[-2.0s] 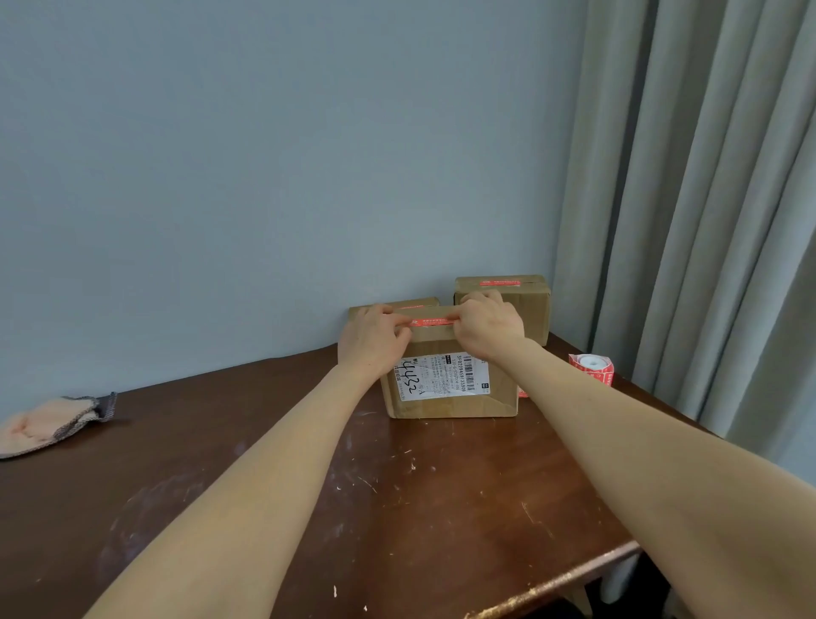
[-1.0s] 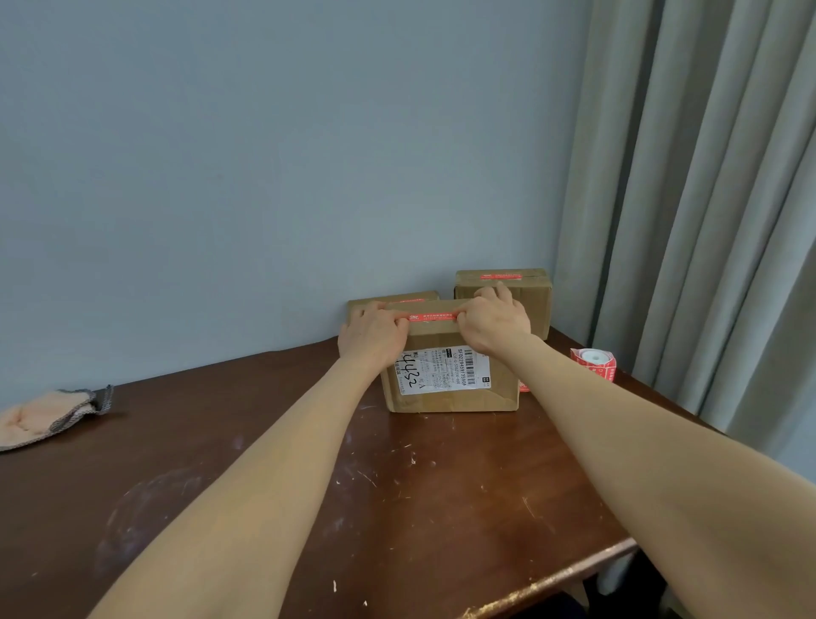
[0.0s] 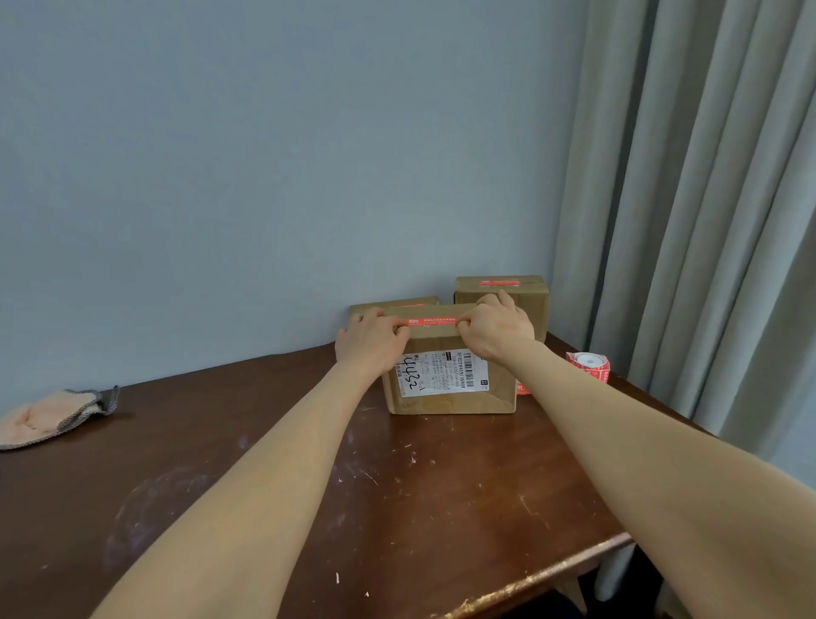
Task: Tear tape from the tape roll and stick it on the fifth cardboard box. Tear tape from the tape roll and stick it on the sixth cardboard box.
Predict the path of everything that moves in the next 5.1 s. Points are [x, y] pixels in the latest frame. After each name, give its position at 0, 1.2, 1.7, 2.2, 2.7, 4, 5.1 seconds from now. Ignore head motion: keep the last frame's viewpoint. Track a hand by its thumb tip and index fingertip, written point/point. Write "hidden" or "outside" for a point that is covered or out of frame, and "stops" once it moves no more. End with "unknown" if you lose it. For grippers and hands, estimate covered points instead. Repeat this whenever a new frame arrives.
large cardboard box with shipping label: [449, 362] [447, 362] [434, 339] [430, 351] [428, 353] [417, 350] [417, 350]
red tape strip: [523, 391] [523, 391] [523, 391] [523, 391] [523, 391] [549, 387] [535, 386]
white backing paper: hidden hidden [528, 381] [528, 381] [528, 381] [551, 379] [535, 370]
left hand: [399, 322]/[404, 318] [405, 335]/[384, 352] [372, 269]/[368, 294] [388, 312]/[368, 299] [402, 312]/[385, 291] [528, 381]/[525, 368] [532, 391]/[519, 362]
right hand: [464, 318]/[463, 316] [500, 381]/[509, 372] [474, 287]/[484, 297] [496, 310]/[492, 313] [480, 312]/[485, 303] [577, 369]/[595, 346] [555, 375]/[602, 341]

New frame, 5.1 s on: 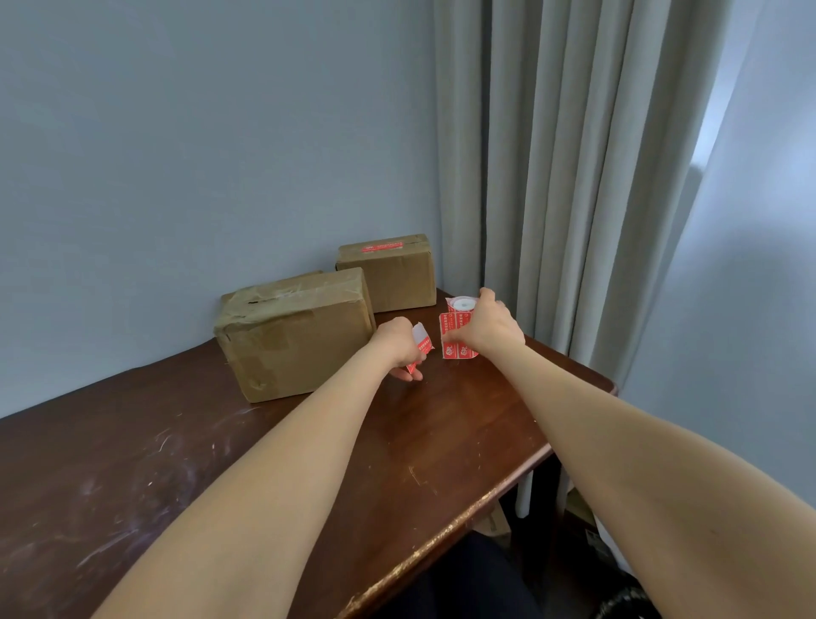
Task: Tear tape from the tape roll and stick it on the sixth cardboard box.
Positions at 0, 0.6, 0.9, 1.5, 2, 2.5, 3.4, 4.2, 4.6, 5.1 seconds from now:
red tape strip: [422, 350] [418, 368] [419, 373] [401, 374] [408, 364] [410, 366] [424, 353] [401, 328] [405, 305] [366, 290]
white backing paper: [420, 334] [414, 348] [417, 352] [405, 349] [404, 344] [402, 343] [383, 379] [389, 389] stops
left hand: [420, 356]/[407, 327] [419, 370]/[411, 341] [399, 349]/[391, 355] [398, 363]/[393, 359] [407, 363]/[402, 349] [406, 363]/[407, 353] [358, 390]/[355, 401] [365, 352]/[378, 360] [415, 300]/[404, 290] [359, 250]/[358, 260]
right hand: [440, 335]/[481, 293] [421, 334]/[435, 347] [435, 344]/[443, 347] [403, 368]/[412, 368] [409, 365]/[410, 368] [421, 364]/[415, 369] [450, 330]/[451, 336] [426, 328]/[422, 334] [420, 303]/[417, 311] [392, 262]/[389, 272]

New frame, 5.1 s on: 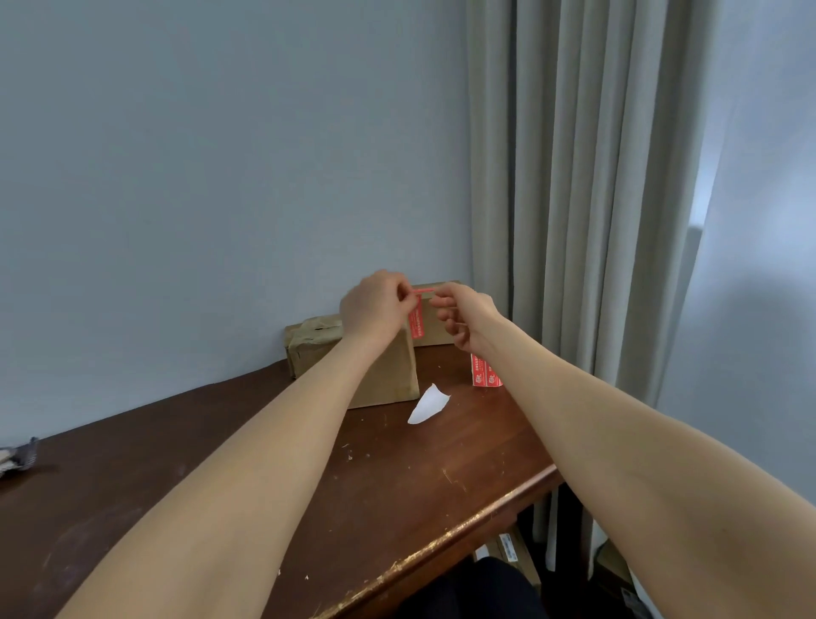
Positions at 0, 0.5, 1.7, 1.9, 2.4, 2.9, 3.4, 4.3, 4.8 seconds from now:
red tape strip: [416, 316] [367, 277] [320, 285] [324, 288] [336, 303] [337, 310] stops
left hand: [409, 287]/[408, 295] [355, 270]/[349, 278] [308, 289]/[303, 294] [312, 296]/[311, 302] [324, 310]/[320, 320] [324, 316]/[324, 323] [327, 319]/[324, 325] [336, 324]/[324, 325] [335, 325]/[324, 325]
right hand: [434, 298]/[432, 305] [388, 294]/[400, 304] [353, 290]/[358, 297] [357, 297]/[366, 303] [374, 311]/[380, 312] [379, 315]/[378, 317] stops

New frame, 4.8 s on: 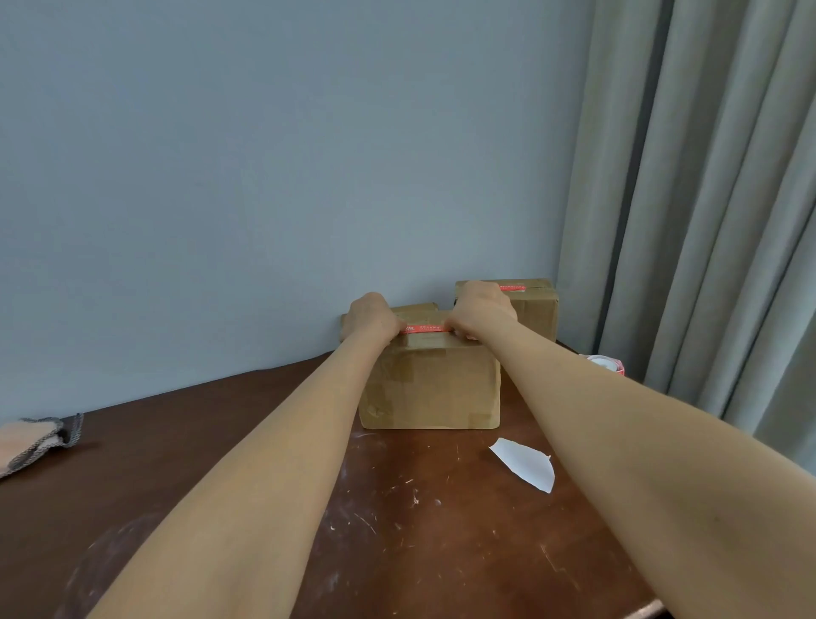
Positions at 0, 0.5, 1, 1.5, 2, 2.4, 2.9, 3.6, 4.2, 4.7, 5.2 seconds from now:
large cardboard box with shipping label: [430, 374] [431, 372] [450, 378] stops
red tape strip: [426, 329] [452, 340] stops
left hand: [403, 326]/[391, 325] [359, 322]/[362, 303] [403, 325]/[414, 306] [438, 332]/[449, 322] [431, 324]/[427, 319] [430, 326]/[422, 321] [431, 331]/[428, 329] [403, 326]/[422, 312] [403, 328]/[415, 319] [400, 330]/[408, 322] [404, 331]/[425, 325]
right hand: [457, 322]/[455, 321] [483, 317]/[488, 302] [492, 321]/[483, 302] [460, 328]/[460, 324] [464, 323]/[458, 318] [471, 325]/[474, 324] [471, 329]/[470, 327] [494, 327]/[478, 323] [492, 331]/[486, 327] [492, 333]/[482, 329] [492, 333]/[481, 332]

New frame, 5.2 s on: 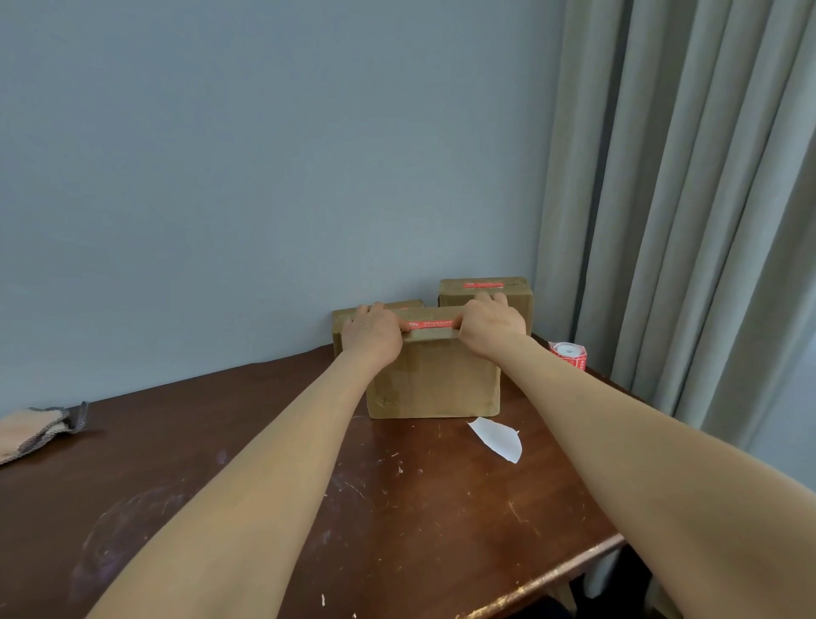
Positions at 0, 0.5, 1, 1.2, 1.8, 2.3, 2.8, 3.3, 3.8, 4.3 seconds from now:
right hand: [469, 322]/[460, 323] [469, 318]/[458, 315] [463, 319]/[458, 320] [469, 316]/[459, 311] [454, 321]/[449, 318] [466, 321]/[461, 319] [466, 318]/[458, 307] [442, 322]/[432, 314] [463, 318]/[466, 318] [462, 320]/[459, 323]

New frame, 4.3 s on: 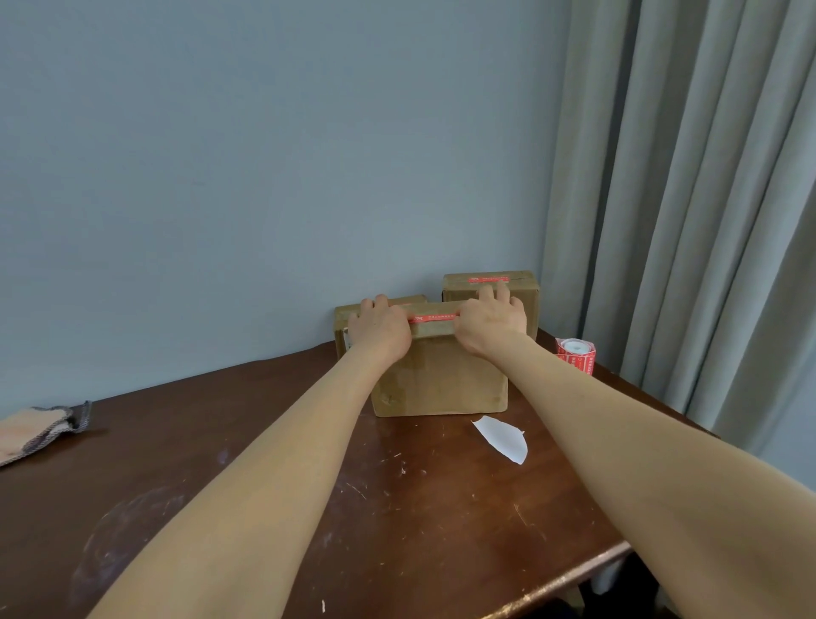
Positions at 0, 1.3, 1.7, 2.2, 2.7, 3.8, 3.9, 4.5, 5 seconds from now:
left hand: [399, 316]/[404, 311] [400, 316]/[400, 315] [400, 317]/[398, 316] [402, 320]/[423, 312] [403, 318]/[406, 317] [395, 320]/[405, 311] [396, 317]/[403, 310] [394, 317]/[394, 311] [370, 315]/[365, 296]
right hand: [466, 316]/[463, 319] [461, 316]/[466, 319] [467, 317]/[469, 317] [457, 318]/[459, 319] [462, 315]/[468, 316] [463, 317]/[464, 317] [464, 316]/[467, 314] [466, 316]/[468, 317] [474, 306]/[492, 290]

